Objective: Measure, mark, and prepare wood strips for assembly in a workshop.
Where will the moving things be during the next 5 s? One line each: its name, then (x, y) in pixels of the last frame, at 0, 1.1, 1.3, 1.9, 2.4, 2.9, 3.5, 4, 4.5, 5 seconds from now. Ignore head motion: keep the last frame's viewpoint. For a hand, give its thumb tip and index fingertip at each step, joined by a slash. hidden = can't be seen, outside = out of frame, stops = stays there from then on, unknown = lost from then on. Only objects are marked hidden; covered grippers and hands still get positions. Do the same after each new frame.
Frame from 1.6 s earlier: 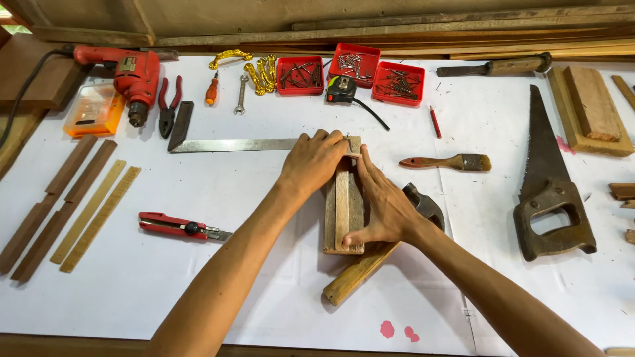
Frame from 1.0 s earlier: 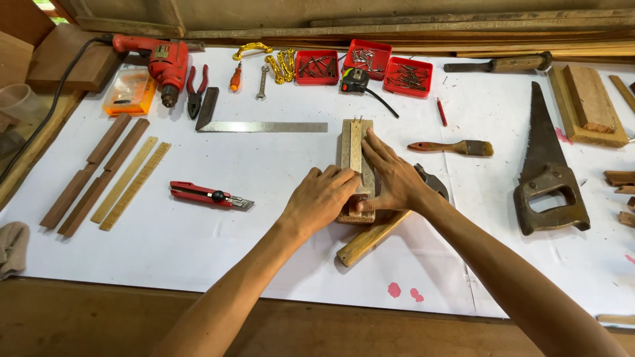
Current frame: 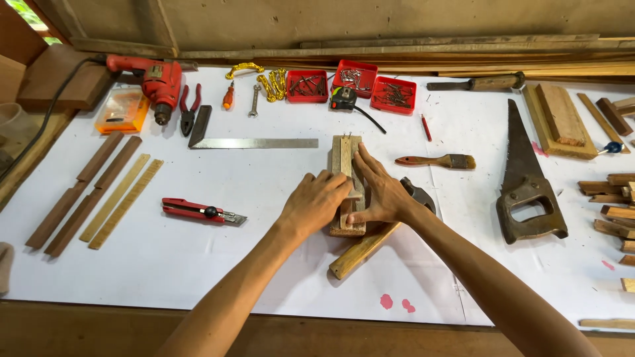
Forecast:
folded sandpaper: (352, 193) (353, 184) (352, 211) (356, 164) (356, 165) (355, 178) (356, 159) (358, 175) (358, 150) (341, 180)
left hand: (332, 195)/(343, 187) (336, 187)/(349, 177) (332, 211)/(346, 201) (342, 164)/(346, 160) (341, 165)/(350, 158) (343, 183)/(349, 170) (340, 161)/(352, 153) (342, 176)/(347, 169) (342, 154)/(348, 154) (330, 189)/(335, 185)
right hand: (349, 222)/(359, 150) (358, 197)/(356, 153) (364, 179)/(352, 148) (362, 183)/(367, 134) (351, 203)/(367, 138) (352, 206)/(357, 147) (354, 208)/(368, 140) (352, 208)/(366, 139) (353, 207)/(373, 135) (349, 197)/(340, 163)

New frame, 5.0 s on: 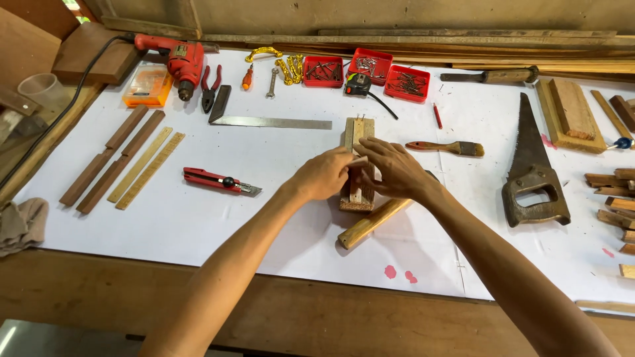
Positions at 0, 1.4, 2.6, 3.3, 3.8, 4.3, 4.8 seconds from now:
folded sandpaper: (355, 163) (314, 196) (281, 186) stops
thin pale wood strip: (357, 162) (361, 169) (383, 142) (377, 144) (357, 157) (360, 153) (359, 152)
left hand: (344, 170)/(349, 166) (325, 189)/(322, 173) (365, 176)/(359, 163) (359, 145)/(350, 147) (354, 142)/(355, 145) (359, 137)/(355, 131) (362, 142)/(355, 133)
right hand: (363, 179)/(355, 145) (348, 167)/(327, 152) (383, 150)/(378, 142) (379, 150)/(380, 137) (356, 181)/(360, 142) (353, 205)/(365, 140) (347, 206)/(366, 141)

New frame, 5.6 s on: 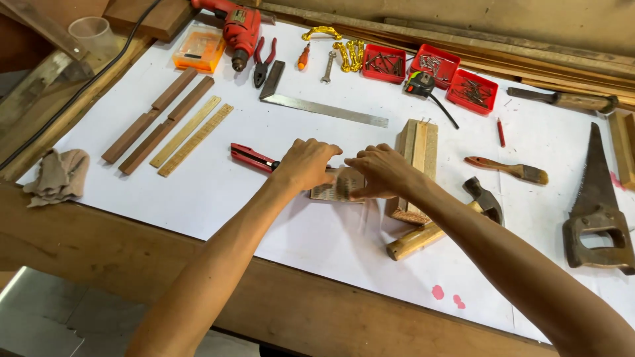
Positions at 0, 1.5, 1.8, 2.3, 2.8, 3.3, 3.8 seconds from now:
folded sandpaper: (337, 185) (402, 166) (409, 139) (401, 164) (409, 144) (410, 132) (405, 168)
left hand: (332, 180)/(338, 151) (435, 166)/(400, 158) (439, 130)/(406, 128) (433, 161)/(398, 156) (437, 138)/(405, 133) (438, 124)/(408, 123) (438, 165)/(402, 158)
right hand: (354, 201)/(347, 162) (419, 196)/(430, 146) (419, 205)/(450, 131) (413, 202)/(439, 136) (420, 198)/(449, 126) (415, 192)/(444, 126) (416, 199)/(439, 134)

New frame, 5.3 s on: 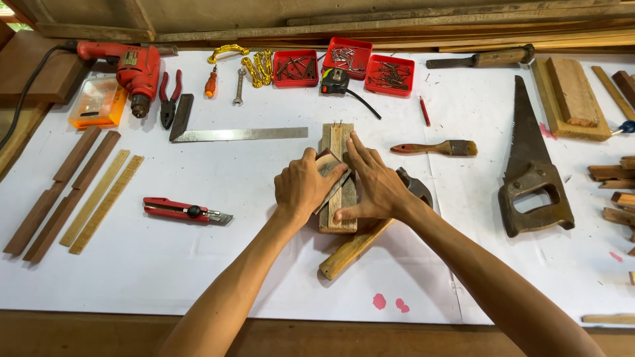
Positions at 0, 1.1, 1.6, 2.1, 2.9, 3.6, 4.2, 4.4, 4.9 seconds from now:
folded sandpaper: (330, 176) (329, 191) (336, 143) (331, 146) (312, 197) (246, 177) (243, 173) (244, 175) (235, 176)
left hand: (347, 168)/(316, 168) (347, 185)/(318, 188) (352, 134)/(324, 141) (344, 139)/(318, 144) (317, 183)/(301, 191) (233, 170)/(231, 162) (236, 180)/(227, 163) (237, 181)/(229, 166) (234, 181)/(222, 179)
right hand: (337, 218)/(353, 140) (341, 213)/(349, 142) (342, 214)/(358, 132) (340, 212)/(357, 133) (319, 225)/(316, 164) (251, 202)/(233, 142) (252, 191)/(244, 161) (254, 192)/(246, 163) (251, 200)/(248, 178)

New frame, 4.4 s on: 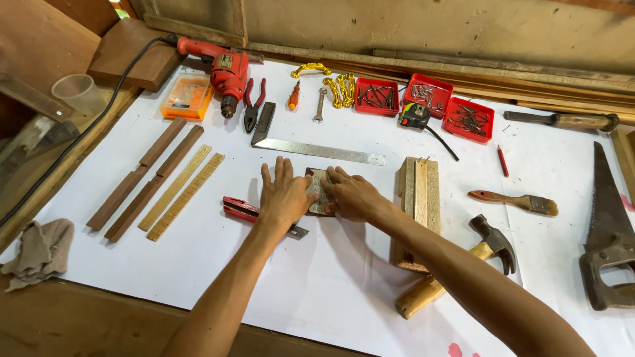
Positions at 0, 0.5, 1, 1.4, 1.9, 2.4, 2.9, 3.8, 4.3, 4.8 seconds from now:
thin pale wood strip: (421, 205) (421, 205) (421, 205) (400, 213) (404, 179) (352, 178) (204, 224) (167, 192) (172, 186) (179, 191)
left hand: (317, 198)/(308, 181) (320, 199)/(306, 194) (395, 225)/(378, 214) (408, 242)/(392, 239) (418, 199)/(396, 188) (367, 202)/(347, 198) (198, 250)/(183, 232) (155, 205)/(149, 203) (159, 202)/(153, 196) (178, 218)/(163, 211)
right hand: (328, 210)/(324, 181) (332, 221)/(331, 197) (411, 224)/(408, 207) (424, 247)/(416, 224) (436, 229)/(445, 187) (394, 226)/(392, 178) (236, 266)/(217, 221) (174, 225)/(177, 181) (179, 223)/(176, 175) (202, 248)/(198, 209)

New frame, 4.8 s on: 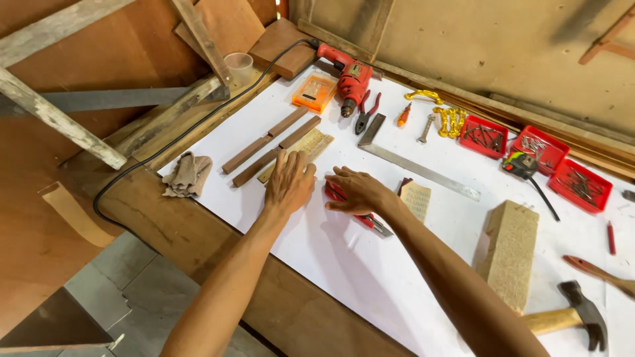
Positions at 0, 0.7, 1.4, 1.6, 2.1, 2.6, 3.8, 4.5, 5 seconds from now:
wooden block with nails: (508, 257) (508, 257) (514, 249) (520, 238) outside outside outside stops
left hand: (315, 178)/(307, 168) (499, 250)/(481, 245) (554, 297)/(512, 231) (535, 277)/(512, 230) outside outside outside outside outside
right hand: (327, 208)/(327, 176) (540, 289)/(541, 254) (542, 296)/(540, 250) (551, 287)/(557, 241) outside outside outside outside outside

